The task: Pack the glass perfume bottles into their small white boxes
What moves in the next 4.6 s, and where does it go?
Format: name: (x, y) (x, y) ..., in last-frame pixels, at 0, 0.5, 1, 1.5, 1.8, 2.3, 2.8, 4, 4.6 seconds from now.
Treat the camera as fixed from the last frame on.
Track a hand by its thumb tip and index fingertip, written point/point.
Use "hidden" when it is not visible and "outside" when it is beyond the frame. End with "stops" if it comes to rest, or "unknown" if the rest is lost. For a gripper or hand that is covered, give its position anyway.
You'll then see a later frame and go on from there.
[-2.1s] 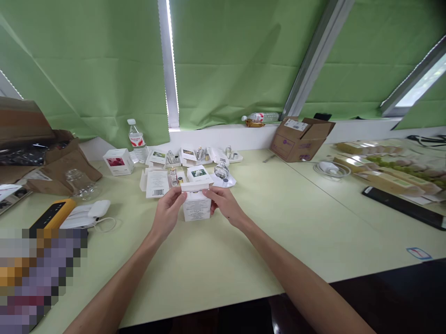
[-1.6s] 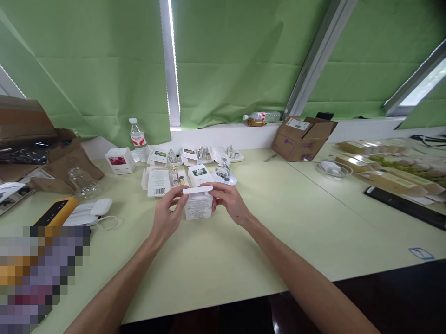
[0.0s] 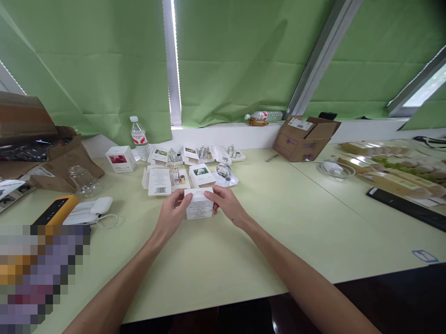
right hand: (206, 192)/(205, 199) (201, 193)/(205, 201) (206, 192)/(206, 200) (212, 191)/(203, 195) (213, 188)/(204, 185) (208, 192)/(203, 189) stops

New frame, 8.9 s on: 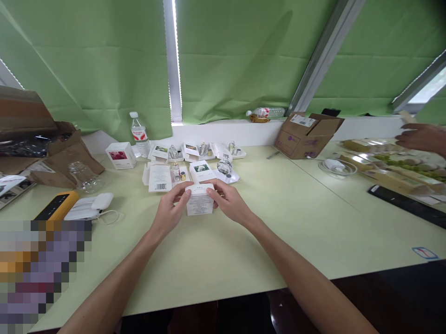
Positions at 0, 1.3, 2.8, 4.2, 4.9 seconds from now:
left hand: (190, 192)/(195, 187) (193, 193)/(196, 187) (201, 204)/(199, 182) (206, 216)/(199, 186) (204, 217)/(196, 186)
right hand: (210, 189)/(204, 187) (206, 191)/(204, 187) (206, 191)/(198, 194) (203, 197)/(198, 208) (204, 194)/(196, 201)

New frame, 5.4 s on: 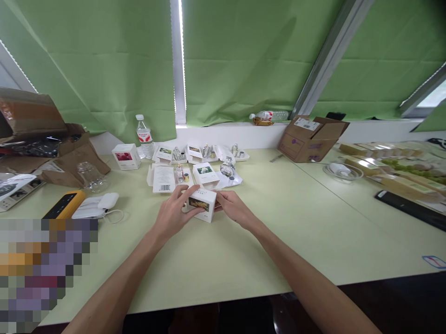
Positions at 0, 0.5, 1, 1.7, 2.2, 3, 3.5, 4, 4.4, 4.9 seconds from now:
white box with yellow flower picture: (202, 204) (202, 204) (203, 204) (203, 204) (202, 204) (195, 205) (184, 211) (154, 207) (145, 204) (144, 204)
left hand: (201, 209)/(199, 189) (200, 205)/(199, 189) (196, 202)/(199, 189) (197, 202)/(199, 189) (197, 202)/(199, 188) (205, 210)/(200, 191) (188, 207)/(189, 195) (159, 197)/(160, 191) (149, 193)/(148, 188) (150, 193)/(146, 191)
right hand: (211, 190)/(203, 199) (213, 189)/(205, 198) (213, 188)/(204, 198) (214, 188)/(208, 188) (213, 190)/(206, 199) (206, 198)/(205, 209) (205, 202)/(203, 209) (205, 204)/(204, 210) stops

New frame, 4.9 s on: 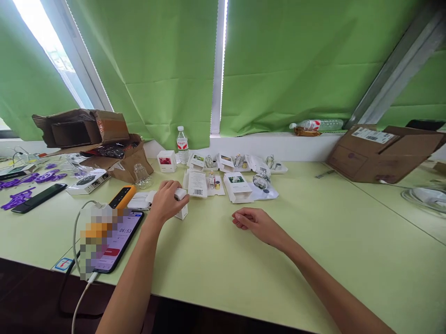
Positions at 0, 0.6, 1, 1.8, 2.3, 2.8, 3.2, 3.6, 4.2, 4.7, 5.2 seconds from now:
white box with yellow flower picture: (180, 204) (181, 201) (177, 201) (172, 186) (170, 177) (167, 168) (167, 164) stops
left hand: (186, 196)/(183, 193) (188, 202)/(179, 185) (182, 208)/(174, 187) (177, 193)/(170, 172) (177, 185)/(168, 166) (174, 177)/(165, 160) (173, 174)/(163, 157) (173, 172)/(163, 156) (177, 163)/(161, 150) (240, 217)/(231, 227) (232, 214)/(228, 222)
right hand: (236, 216)/(234, 221) (237, 217)/(235, 224) (235, 221)/(235, 228) (234, 225)/(230, 233) (234, 229)/(229, 235) (236, 228)/(230, 234) (237, 229)/(238, 240) (237, 229)/(237, 239) (239, 223)/(242, 234) (256, 207)/(250, 197) (253, 209)/(253, 203)

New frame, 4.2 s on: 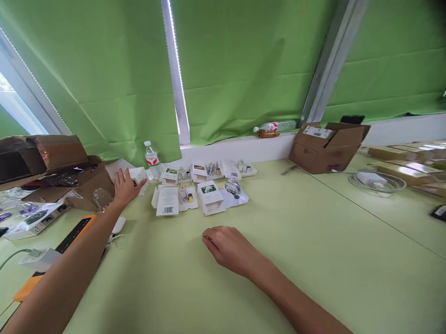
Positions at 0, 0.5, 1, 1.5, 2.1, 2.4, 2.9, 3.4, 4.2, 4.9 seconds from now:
white box with green floral picture: (210, 195) (210, 195) (210, 195) (210, 199) (212, 212) (210, 219) (211, 218) (211, 221) (207, 221) (201, 214)
white paper sheet: (236, 199) (236, 199) (236, 200) (238, 203) (241, 216) (240, 223) (221, 238) stops
glass perfume bottle: (233, 187) (233, 187) (233, 187) (233, 191) (238, 200) (238, 208) stops
left hand: (146, 180)/(127, 169) (208, 232)/(201, 244) (202, 229)/(200, 239) (202, 229)/(200, 239) (199, 225)/(197, 236) (199, 224)/(199, 230) (205, 230)/(203, 217) (208, 236)/(210, 221) (199, 225)/(202, 221) (193, 220)/(191, 210)
right hand: (209, 239)/(214, 250) (227, 216)/(222, 206) (227, 217)/(227, 211) (228, 219)/(231, 220) (228, 234)/(237, 242) (228, 243)/(240, 255) (236, 214)/(238, 213) (227, 219)/(232, 228) (217, 225)/(221, 234) (215, 221)/(216, 228)

